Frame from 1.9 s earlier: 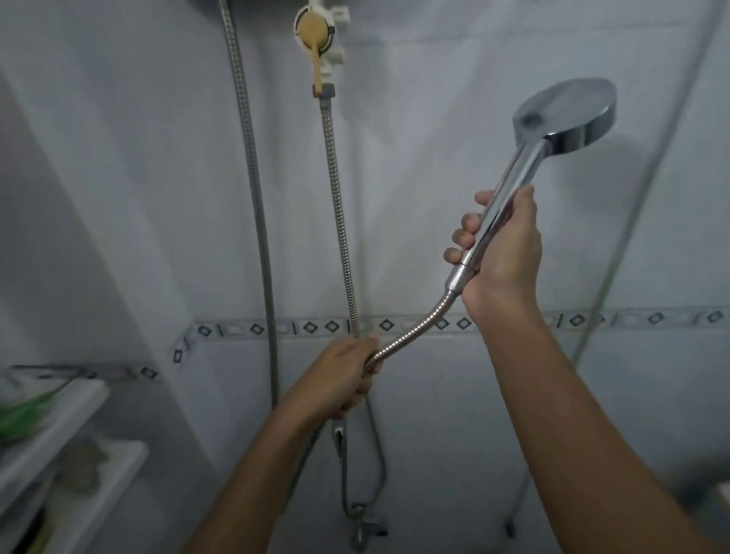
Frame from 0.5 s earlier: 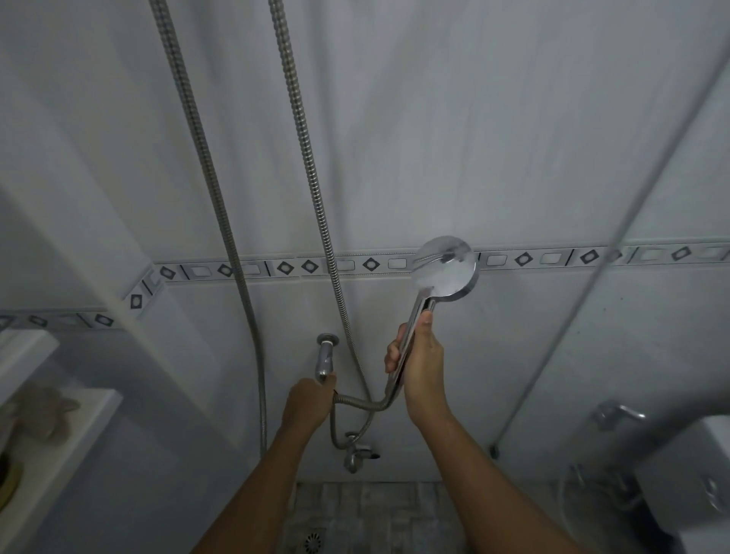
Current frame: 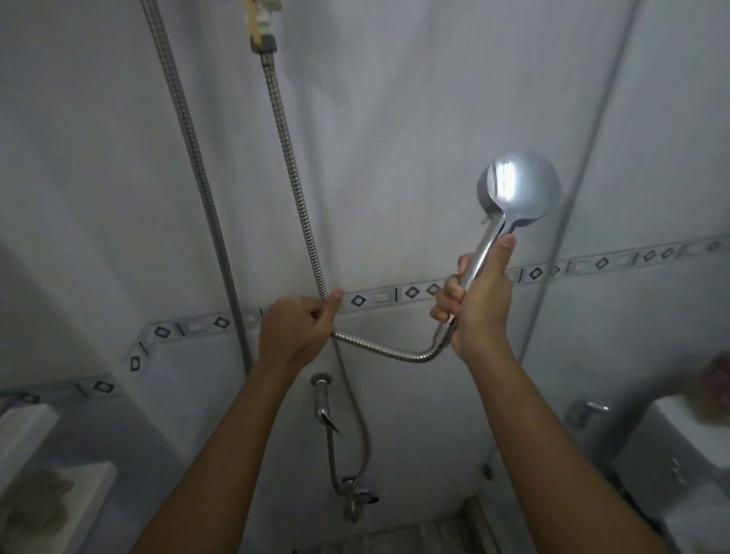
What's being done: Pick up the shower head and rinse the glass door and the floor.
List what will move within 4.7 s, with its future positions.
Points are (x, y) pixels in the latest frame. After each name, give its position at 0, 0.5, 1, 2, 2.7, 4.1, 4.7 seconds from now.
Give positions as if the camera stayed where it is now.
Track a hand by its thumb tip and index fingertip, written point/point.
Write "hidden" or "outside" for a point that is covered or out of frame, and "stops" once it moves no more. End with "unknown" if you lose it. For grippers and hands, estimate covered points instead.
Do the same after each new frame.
chrome shower head: (500, 226) outside outside hidden hidden hidden hidden
flexible metal shower hose: (325, 334) (481, 179) (637, 77) outside hidden hidden hidden
left hand: (335, 292)/(315, 337) (550, 148)/(455, 167) outside/(610, 89) outside unknown
right hand: (511, 239)/(461, 274) outside/(691, 157) outside unknown

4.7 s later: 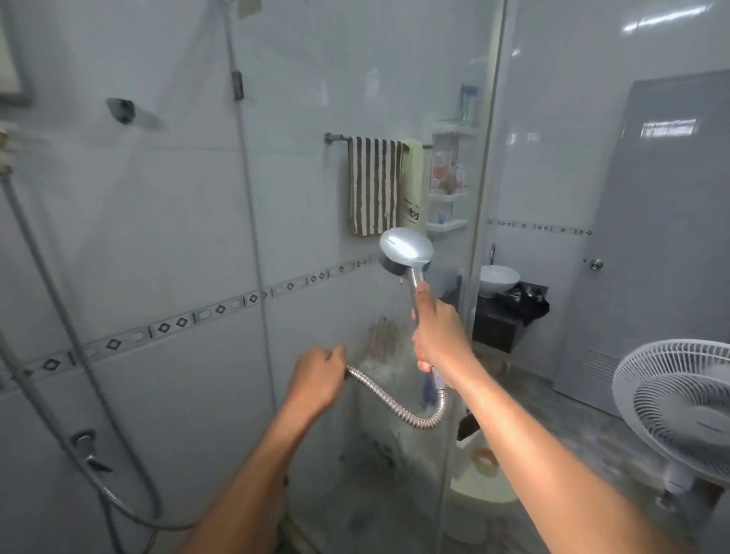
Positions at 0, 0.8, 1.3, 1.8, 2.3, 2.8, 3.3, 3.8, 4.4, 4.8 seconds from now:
chrome shower head: (415, 274) (335, 111) (310, 19) outside (425, 5) (339, 180) (311, 284) (232, 445) outside outside
flexible metal shower hose: (343, 369) (265, 217) (235, 158) (289, 103) (342, 148) (299, 269) (269, 368) outside outside outside
left hand: (341, 345)/(338, 381) (259, 196)/(267, 225) (227, 138)/(239, 165) (283, 76)/(294, 112) (341, 117)/(346, 154) (301, 250)/(300, 275) (265, 344)/(267, 374) outside outside outside
right hand: (423, 281)/(417, 320) (336, 112)/(336, 155) (318, 24)/(313, 75) outside outside/(431, 66) (346, 178)/(347, 214) (314, 289)/(309, 305) (234, 448)/(228, 480) outside outside

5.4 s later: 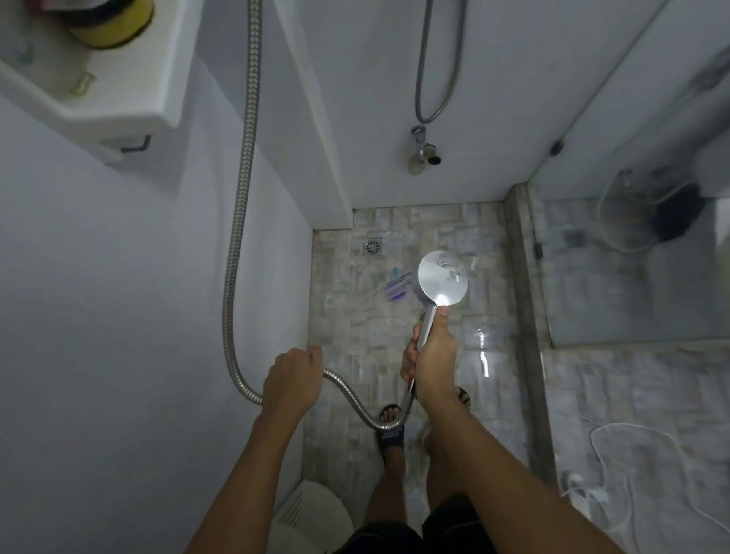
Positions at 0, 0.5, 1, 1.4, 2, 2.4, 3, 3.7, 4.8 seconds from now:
chrome shower head: (432, 308) (590, 312) (694, 294) outside outside (670, 24) (462, 26) (429, 84) (402, 275)
flexible metal shower hose: (319, 372) (437, 347) (520, 318) (530, 267) (504, 176) (467, 152) (320, 165) (294, 230) (297, 391)
left hand: (314, 339)/(311, 380) (438, 316)/(430, 349) (527, 288)/(507, 312) (532, 238)/(520, 268) (506, 147)/(491, 177) (468, 121)/(457, 149) (312, 136)/(317, 170) (278, 197)/(297, 238) (275, 358)/(285, 401)
right hand: (445, 305)/(415, 339) (610, 309)/(558, 337) (721, 293)/(650, 317) outside/(695, 247) outside/(702, 114) (703, 11)/(624, 72) (473, 13)/(435, 74) (447, 75)/(409, 125) (414, 267)/(393, 316)

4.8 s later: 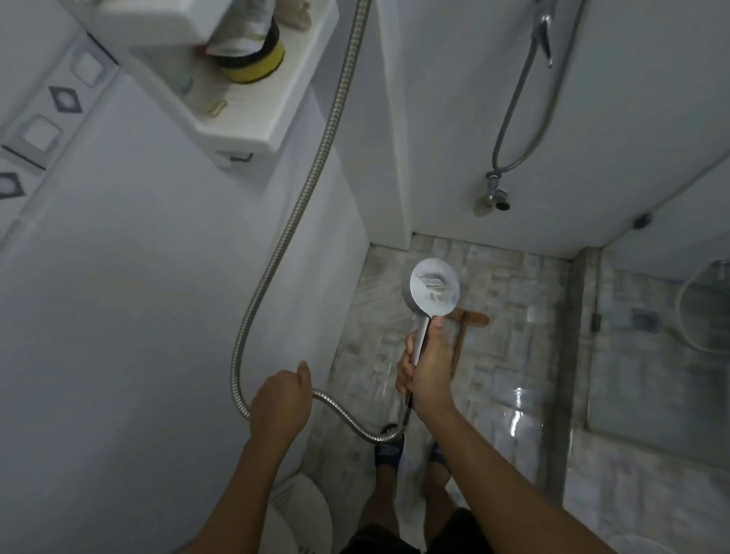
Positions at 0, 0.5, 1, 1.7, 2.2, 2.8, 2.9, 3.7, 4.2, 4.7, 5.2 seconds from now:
chrome shower head: (427, 319) (428, 318) (467, 288) (492, 229) (462, 209) (477, 174) (491, 173) (560, 227) (605, 290) (701, 417) outside
flexible metal shower hose: (309, 393) (320, 386) (341, 353) (351, 291) (343, 272) (332, 242) (335, 239) (393, 243) (423, 276) (497, 352) (565, 369)
left hand: (299, 359)/(297, 399) (309, 349)/(308, 389) (331, 316)/(331, 356) (345, 257)/(343, 295) (338, 241)/(333, 270) (327, 209)/(328, 244) (329, 207)/(331, 244) (398, 209)/(385, 244) (429, 250)/(415, 277) (517, 321)/(488, 348) (586, 338)/(555, 359)
right hand: (439, 314)/(409, 354) (441, 315)/(409, 349) (475, 288)/(444, 320) (506, 228)/(465, 254) (478, 206)/(439, 237) (493, 173)/(448, 202) (507, 172)/(458, 198) (573, 224)/(517, 245) (624, 292)/(558, 299) (725, 428)/(639, 417) outside

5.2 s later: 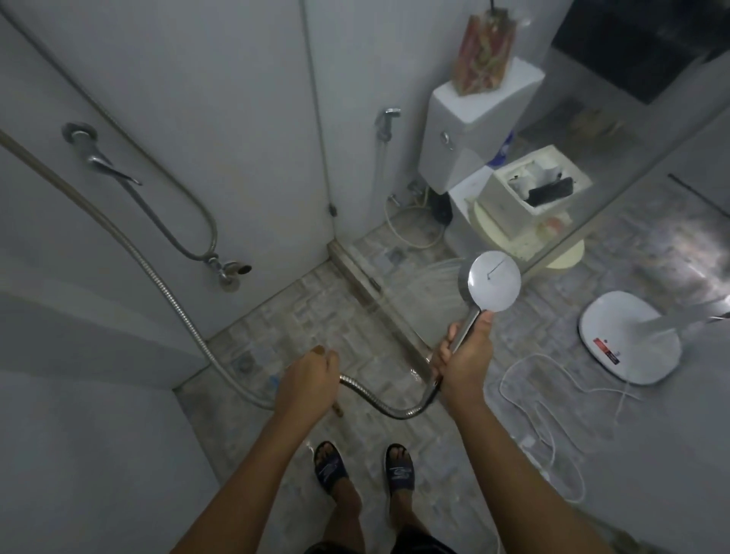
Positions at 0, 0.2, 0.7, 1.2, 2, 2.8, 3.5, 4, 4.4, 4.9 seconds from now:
chrome shower head: (476, 313) (456, 288) (379, 223) (335, 190) (213, 234) (185, 469) (357, 383) (432, 336) (370, 336) (283, 281)
flexible metal shower hose: (336, 379) (317, 364) (250, 320) (240, 285) (165, 375) outside (301, 519) (353, 454) (293, 466) (219, 417)
left hand: (327, 347)/(326, 380) (307, 335)/(308, 373) (239, 297)/(245, 321) (225, 258)/(234, 288) (134, 355)/(156, 388) outside (270, 496)/(288, 525) (331, 426)/(342, 462) (269, 439)/(288, 472) (188, 392)/(212, 425)
right hand: (490, 310)/(447, 337) (472, 286)/(429, 315) (390, 217)/(357, 252) (344, 184)/(323, 218) (221, 224)/(218, 261) (193, 447)/(199, 514) (361, 372)/(361, 420) (441, 329)/(425, 372) (381, 326)/(366, 373) (290, 269)/(286, 322)

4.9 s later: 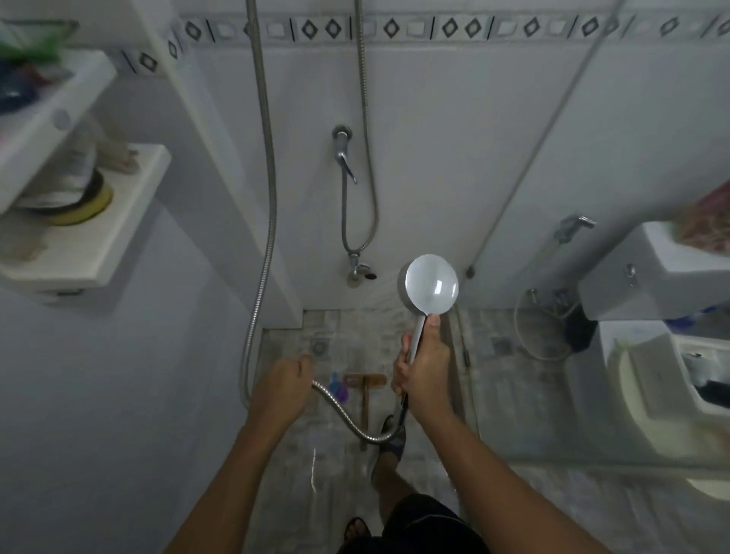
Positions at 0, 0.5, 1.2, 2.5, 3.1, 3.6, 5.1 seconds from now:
chrome shower head: (422, 318) (410, 207) (421, 138) outside hidden hidden hidden
flexible metal shower hose: (309, 383) (320, 259) (347, 188) outside outside outside outside
chrome faucet lever: (344, 162) (344, 162) (344, 155) (346, 95) hidden hidden hidden
left hand: (303, 349)/(300, 384) (316, 233)/(302, 260) (361, 157)/(341, 182) outside outside outside outside
right hand: (435, 314)/(402, 350) (417, 203)/(395, 234) (428, 135)/(408, 161) outside unknown

